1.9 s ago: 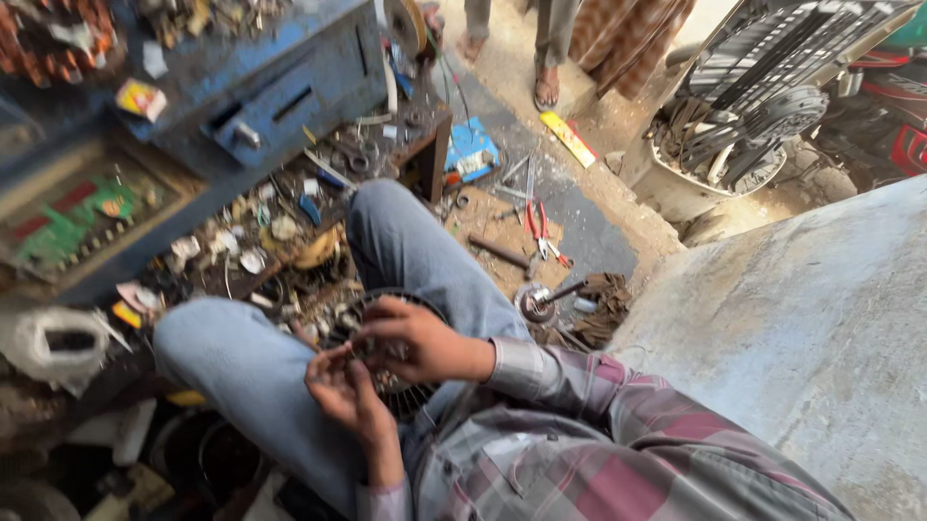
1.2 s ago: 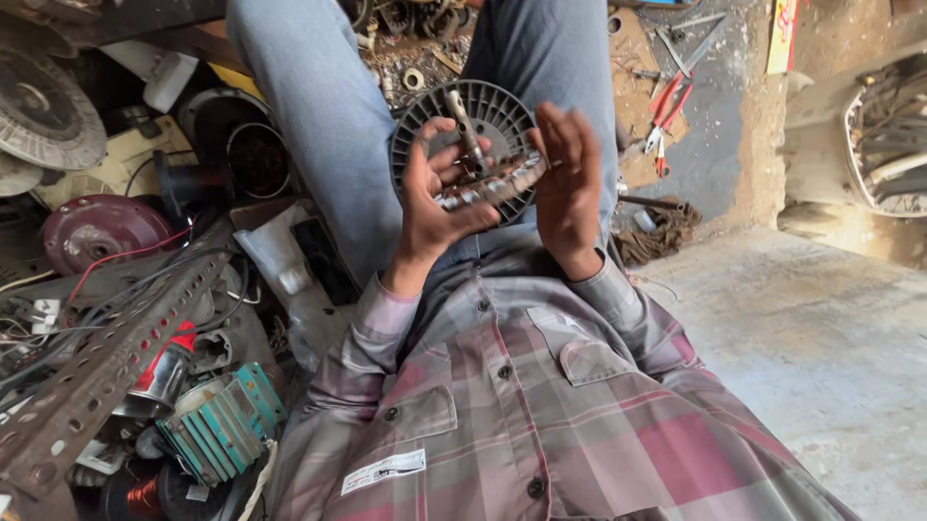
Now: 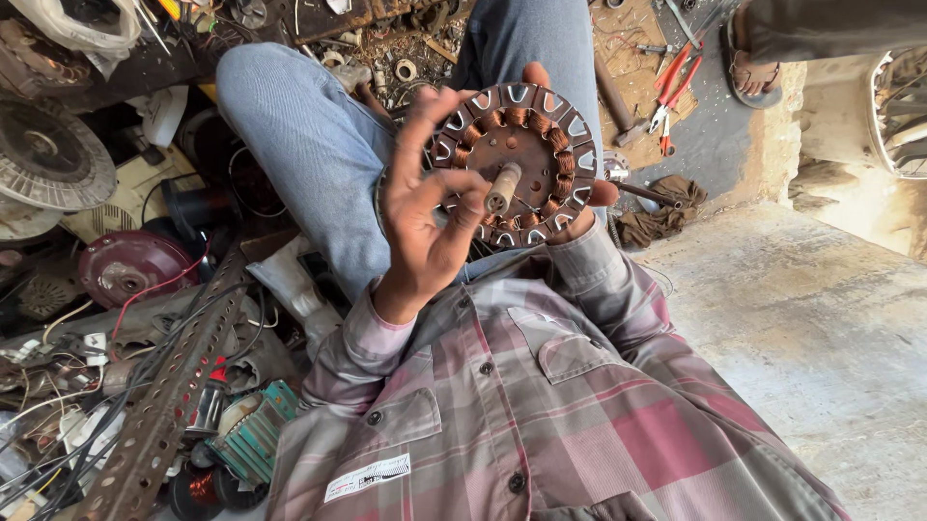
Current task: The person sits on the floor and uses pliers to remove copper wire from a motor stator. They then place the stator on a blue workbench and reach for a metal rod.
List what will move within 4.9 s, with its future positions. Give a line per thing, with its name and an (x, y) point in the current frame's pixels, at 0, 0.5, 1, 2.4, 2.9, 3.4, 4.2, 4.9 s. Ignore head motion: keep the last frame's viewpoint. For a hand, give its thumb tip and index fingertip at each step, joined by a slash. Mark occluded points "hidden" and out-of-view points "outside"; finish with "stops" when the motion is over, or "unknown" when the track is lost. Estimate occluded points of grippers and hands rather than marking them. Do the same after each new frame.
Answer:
copper-wound stator with white slot liners: (511, 165) (498, 162) (512, 150) outside outside stops
dark copper-wound stator with grey hub: hidden hidden hidden hidden outside outside (437, 227) (442, 244)
black ribbed plastic spool: (429, 200) (429, 200) (429, 200) (429, 200) (429, 200) (429, 200) (429, 200) (452, 201)
left hand: (498, 199)/(492, 189) (492, 213)/(496, 185) (515, 167)/(517, 147) outside outside (396, 145)/(396, 128) (388, 191)/(413, 169) (412, 154)/(410, 130)
right hand: (611, 201)/(533, 69) (595, 203)/(529, 77) (623, 198)/(531, 59) outside outside (585, 115)/(603, 88) (477, 185)/(444, 165) (493, 232)/(487, 212)

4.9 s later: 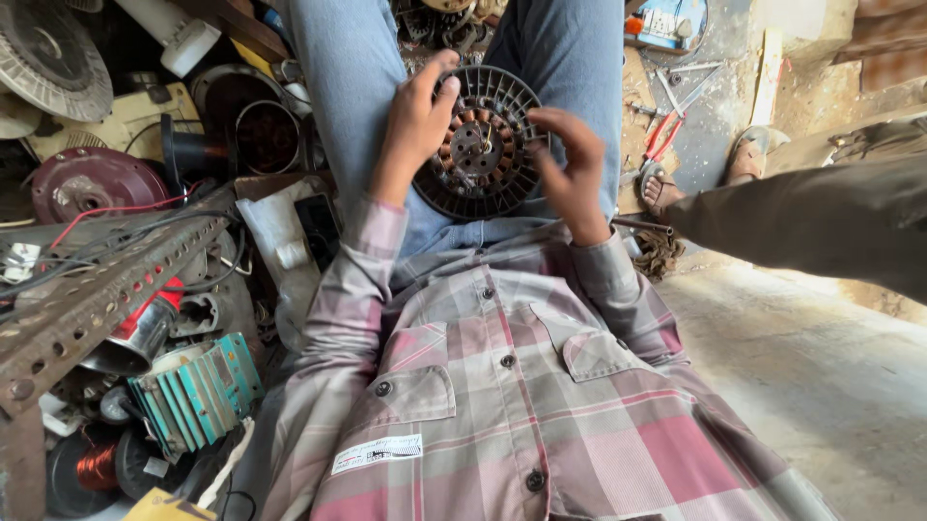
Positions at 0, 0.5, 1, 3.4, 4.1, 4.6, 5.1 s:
dark copper-wound stator with grey hub: (477, 151) (478, 127) stops
tin snips with red and yellow handles: hidden hidden hidden hidden hidden outside (577, 57)
black ribbed plastic spool: (479, 142) (475, 133) (485, 129) (470, 122) stops
left hand: (454, 73)/(456, 51) (448, 59)/(452, 47) (460, 49)/(459, 45) (347, 89)/(370, 73) (369, 82)/(386, 66) (386, 58)/(404, 43) (386, 74)/(389, 21)
right hand: (531, 144)/(531, 115) (497, 129)/(497, 91) outside unknown

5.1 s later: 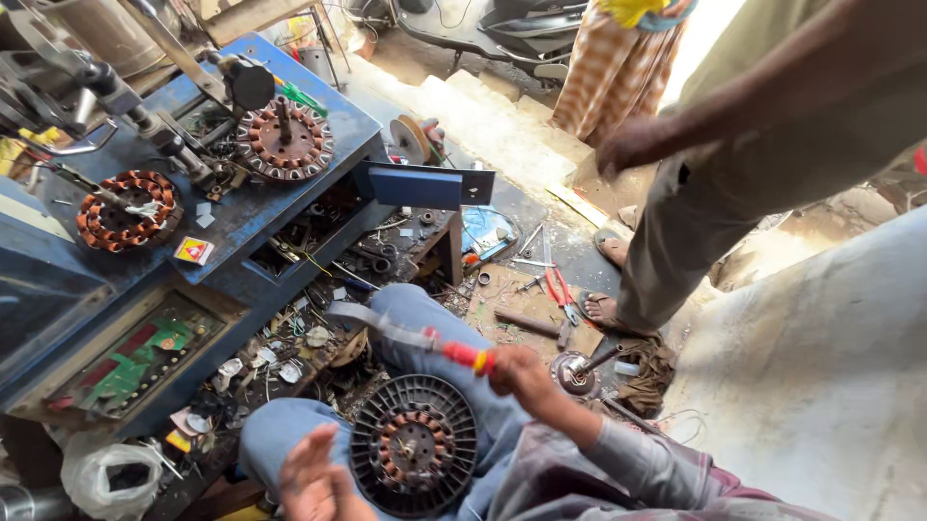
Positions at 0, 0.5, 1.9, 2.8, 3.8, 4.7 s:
tin snips with red and yellow handles: (432, 343) (394, 452) (435, 431) (436, 417) (463, 429) (455, 446)
left hand: (320, 475)/(301, 440) (324, 458)/(344, 442) (497, 483)/(369, 408) (428, 438)/(395, 393) (410, 448)/(438, 416) (399, 458)/(408, 427)
right hand: (500, 359)/(481, 377) (517, 388)/(474, 390) (474, 422)/(445, 425) (476, 436)/(458, 416) (493, 424)/(491, 469) (499, 480)/(491, 458)

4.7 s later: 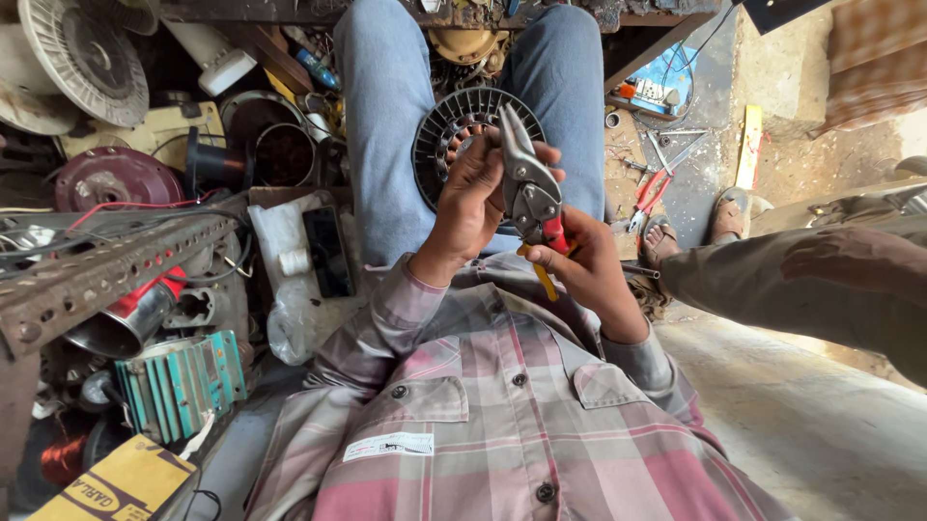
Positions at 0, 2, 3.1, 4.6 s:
tin snips with red and yellow handles: (533, 195) (534, 203) (452, 213) (401, 200)
left hand: (495, 153)/(523, 139) (357, 78)/(371, 85) (413, 179)/(449, 182) (374, 173)/(387, 161)
right hand: (530, 252)/(536, 234) (539, 250)/(539, 231) (488, 231)/(494, 222) (661, 210)/(662, 209)

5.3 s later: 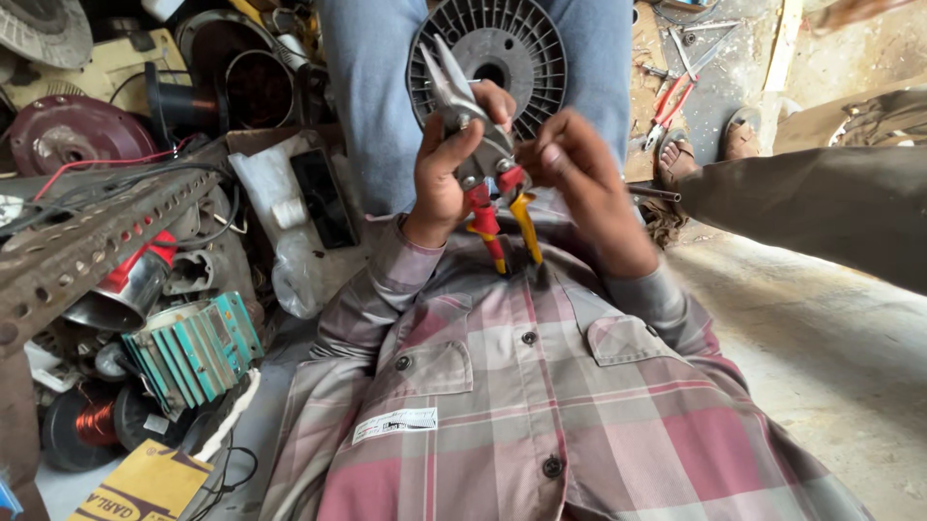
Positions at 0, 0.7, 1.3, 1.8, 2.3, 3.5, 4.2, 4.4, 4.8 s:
tin snips with red and yellow handles: (482, 152) (534, 122) (533, 102) (524, 89) (489, 113) (420, 126) stops
left hand: (475, 123)/(504, 117) (530, 205)/(508, 171) (465, 177)/(443, 119) (511, 172)/(495, 143) (491, 179)/(475, 137) (460, 189)/(449, 192) (485, 161)/(480, 155) (490, 159)/(480, 143) (492, 169)/(472, 123)
right hand: (550, 141)/(547, 148) (570, 129)/(566, 132) (571, 113)/(574, 120) (579, 98)/(582, 104) (545, 122)/(547, 127) (529, 126)/(530, 128) (513, 153)/(515, 147) (508, 161)/(512, 155) (493, 162)/(495, 156)

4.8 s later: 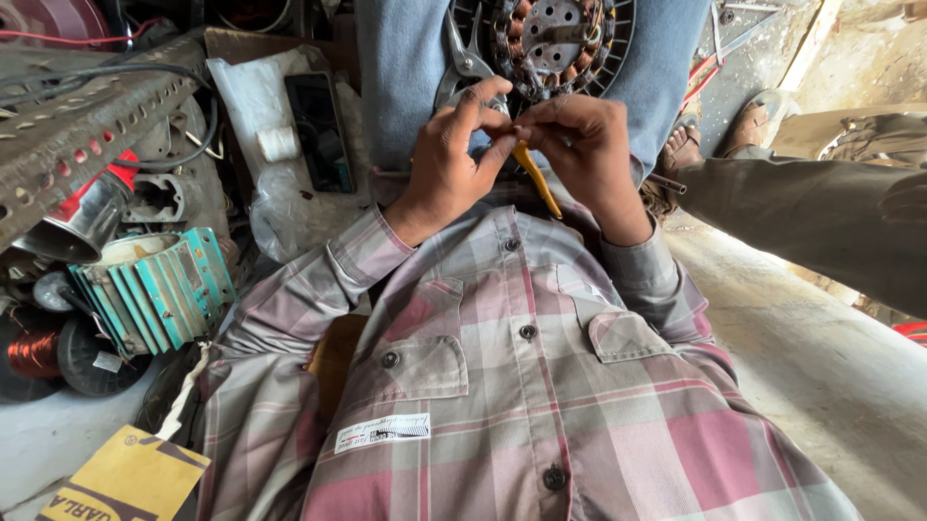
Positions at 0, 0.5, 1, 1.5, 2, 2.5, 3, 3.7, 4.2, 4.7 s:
left hand: (516, 136)/(508, 81) (505, 125)/(496, 98) (523, 144)/(505, 133) (460, 141)/(455, 149) (494, 156)/(476, 158) (491, 148)/(476, 149) (509, 123)/(507, 118) (536, 126)/(536, 67) stops
right hand: (518, 128)/(521, 122) (517, 131)/(522, 125) (519, 126)/(521, 132) (555, 106)/(568, 109) (545, 98)/(550, 114) (544, 94)/(552, 112) (550, 124)/(553, 107) (542, 130)/(547, 99) (548, 115)/(548, 116) (564, 134)/(567, 135)

